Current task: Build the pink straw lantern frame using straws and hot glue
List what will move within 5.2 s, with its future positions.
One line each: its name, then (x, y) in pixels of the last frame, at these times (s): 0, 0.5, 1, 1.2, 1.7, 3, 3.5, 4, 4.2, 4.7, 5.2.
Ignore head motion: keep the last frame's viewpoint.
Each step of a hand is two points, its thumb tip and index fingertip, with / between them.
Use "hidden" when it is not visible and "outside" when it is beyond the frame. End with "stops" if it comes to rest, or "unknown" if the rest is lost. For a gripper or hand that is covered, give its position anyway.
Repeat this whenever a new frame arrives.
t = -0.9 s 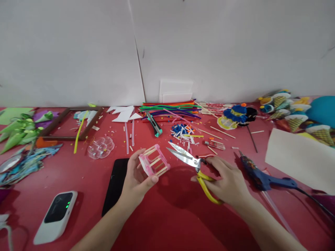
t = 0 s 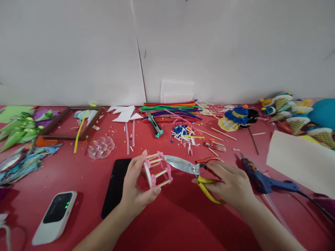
pink straw lantern frame: (158, 170) (157, 170) (156, 170) (155, 170) (146, 166) (166, 172) (171, 201) (172, 200) (171, 198) (172, 191) (160, 182)
scissors with red and yellow handles: (198, 172) (196, 173) (195, 173) (197, 169) (198, 169) (194, 162) stops
left hand: (160, 185)/(146, 154) (158, 183)/(146, 154) (153, 181)/(143, 156) (154, 179)/(143, 155) (133, 159)/(144, 152) (153, 159)/(160, 158) (164, 217)/(162, 168) (167, 221)/(162, 179) (164, 209)/(160, 179) (163, 225)/(158, 170) (173, 211)/(156, 167)
right hand: (198, 175)/(203, 171) (195, 178)/(203, 175) (193, 181)/(202, 180) (196, 173)/(205, 177) (198, 174)/(202, 171) (173, 186)/(172, 176) (181, 192)/(171, 185) (190, 192)/(177, 180) (187, 196)/(173, 182) (184, 192)/(180, 182) (180, 206)/(176, 195)

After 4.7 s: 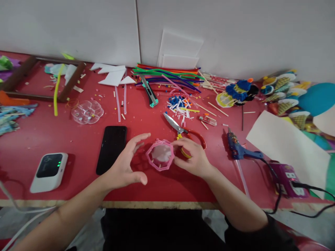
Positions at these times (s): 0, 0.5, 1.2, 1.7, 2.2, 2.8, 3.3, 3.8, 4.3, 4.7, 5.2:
pink straw lantern frame: (160, 155) (150, 147) (133, 140) (131, 141) (139, 152) (140, 157) (141, 164) (141, 166) (140, 164) (138, 162) (138, 160)
scissors with red and yellow handles: (183, 132) (183, 132) (180, 134) (182, 141) (182, 143) (185, 145) (185, 147) (185, 150) (184, 149) (182, 150) (181, 151)
left hand: (151, 179)/(149, 137) (161, 170)/(147, 134) (131, 153)/(138, 133) (118, 136)/(141, 141) (126, 138)/(153, 153) (132, 141)/(154, 161) (139, 147)/(164, 160) (138, 148)/(151, 182) (136, 146)/(155, 176) (136, 144)/(157, 170) (132, 143)/(155, 170)
right hand: (171, 155)/(169, 148) (167, 166)/(164, 157) (190, 147)/(190, 141) (179, 147)/(186, 141) (183, 147)/(190, 140) (189, 145)/(193, 139) (189, 148)/(192, 141) (190, 148)/(191, 144) (187, 149)/(190, 147) (182, 154)/(191, 152) (181, 155)/(191, 154)

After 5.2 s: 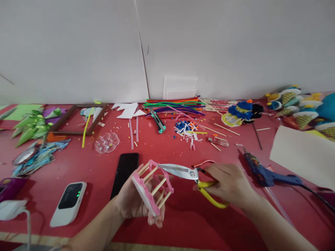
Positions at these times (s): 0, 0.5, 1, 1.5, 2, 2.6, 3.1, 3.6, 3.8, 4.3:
pink straw lantern frame: (153, 187) (155, 169) (166, 177) (173, 172) (177, 180) (172, 180) (173, 181) (172, 184) (172, 186) (172, 188)
scissors with red and yellow handles: (196, 177) (199, 158) (202, 163) stops
left hand: (146, 168)/(170, 199) (158, 185)/(150, 157) (175, 196)/(158, 165) (168, 188)/(158, 157) (166, 190)/(166, 173) (165, 176)/(166, 182) (163, 174)/(165, 180) (163, 175)/(165, 183) (166, 177)/(164, 186) (162, 177)/(162, 187)
right hand: (196, 181)/(208, 181) (204, 163)/(206, 160) (174, 197)/(172, 166) (184, 172)/(180, 164) (184, 172)/(180, 168) (184, 167)/(178, 165) (182, 174)/(180, 180) (180, 176)/(181, 183) (179, 178)/(180, 185) (179, 180)/(181, 186)

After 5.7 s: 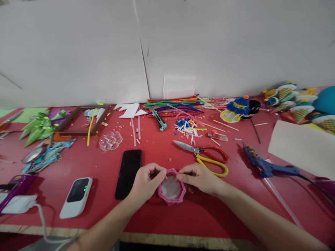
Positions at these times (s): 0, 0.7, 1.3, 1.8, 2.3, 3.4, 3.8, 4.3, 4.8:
pink straw lantern frame: (172, 187) (198, 152) (213, 157) (232, 176) (235, 178) (201, 156) (177, 159) (172, 170) (172, 174)
left hand: (166, 172)/(165, 178) (180, 206)/(166, 172) (190, 169)/(172, 143) (190, 162)/(178, 136) (189, 145)/(184, 128) (160, 134)/(169, 116) (156, 147)/(162, 144) (166, 158)/(168, 155) (166, 161)/(168, 166)
right hand: (175, 178)/(180, 185) (209, 147)/(208, 153) (225, 154)/(224, 160) (243, 170)/(243, 177) (243, 173)/(242, 177) (213, 151)/(210, 157) (186, 151)/(186, 157) (178, 161)/(175, 167) (177, 164)/(177, 173)

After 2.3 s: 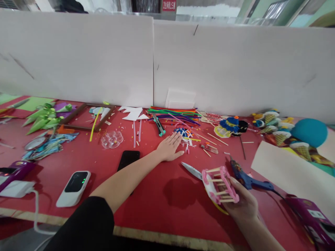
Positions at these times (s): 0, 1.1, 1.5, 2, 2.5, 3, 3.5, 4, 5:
pink straw lantern frame: (220, 185) (193, 163) (172, 162) (166, 172) (166, 176) stops
left hand: (184, 152)/(181, 137) (159, 138)/(169, 124) (155, 150)/(160, 148) (162, 160)/(164, 159) (162, 163)/(163, 168) (162, 160)/(163, 169) (161, 163)/(162, 170) (162, 162)/(163, 170) (162, 160)/(161, 165)
right hand: (227, 181)/(226, 185) (203, 159)/(201, 165) (181, 156)/(180, 162) (173, 164)/(169, 170) (171, 167)/(170, 176) (172, 164)/(170, 169) (170, 164)/(172, 171) (171, 164)/(174, 171) (172, 163)/(169, 167)

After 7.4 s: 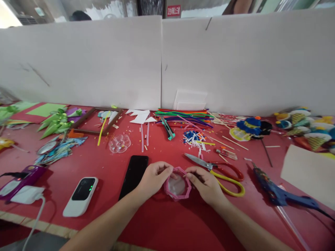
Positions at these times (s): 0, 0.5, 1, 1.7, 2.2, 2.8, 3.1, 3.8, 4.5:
pink straw lantern frame: (177, 183) (179, 184) (179, 185) (177, 185) (178, 189) (179, 185) (178, 183) (178, 181) (185, 185)
left hand: (173, 168)/(174, 174) (175, 167)/(175, 173) (175, 169)/(174, 175) (176, 168)/(174, 175) (178, 168)/(174, 176) (178, 169)/(174, 174) (174, 167)/(174, 174) (171, 165)/(174, 166) (178, 173)/(174, 177)
right hand: (185, 173)/(183, 176) (187, 173)/(185, 181) (187, 175)/(186, 184) (186, 178)/(185, 180) (188, 179)/(188, 183) (188, 175)/(186, 178) (187, 173)/(181, 174) stops

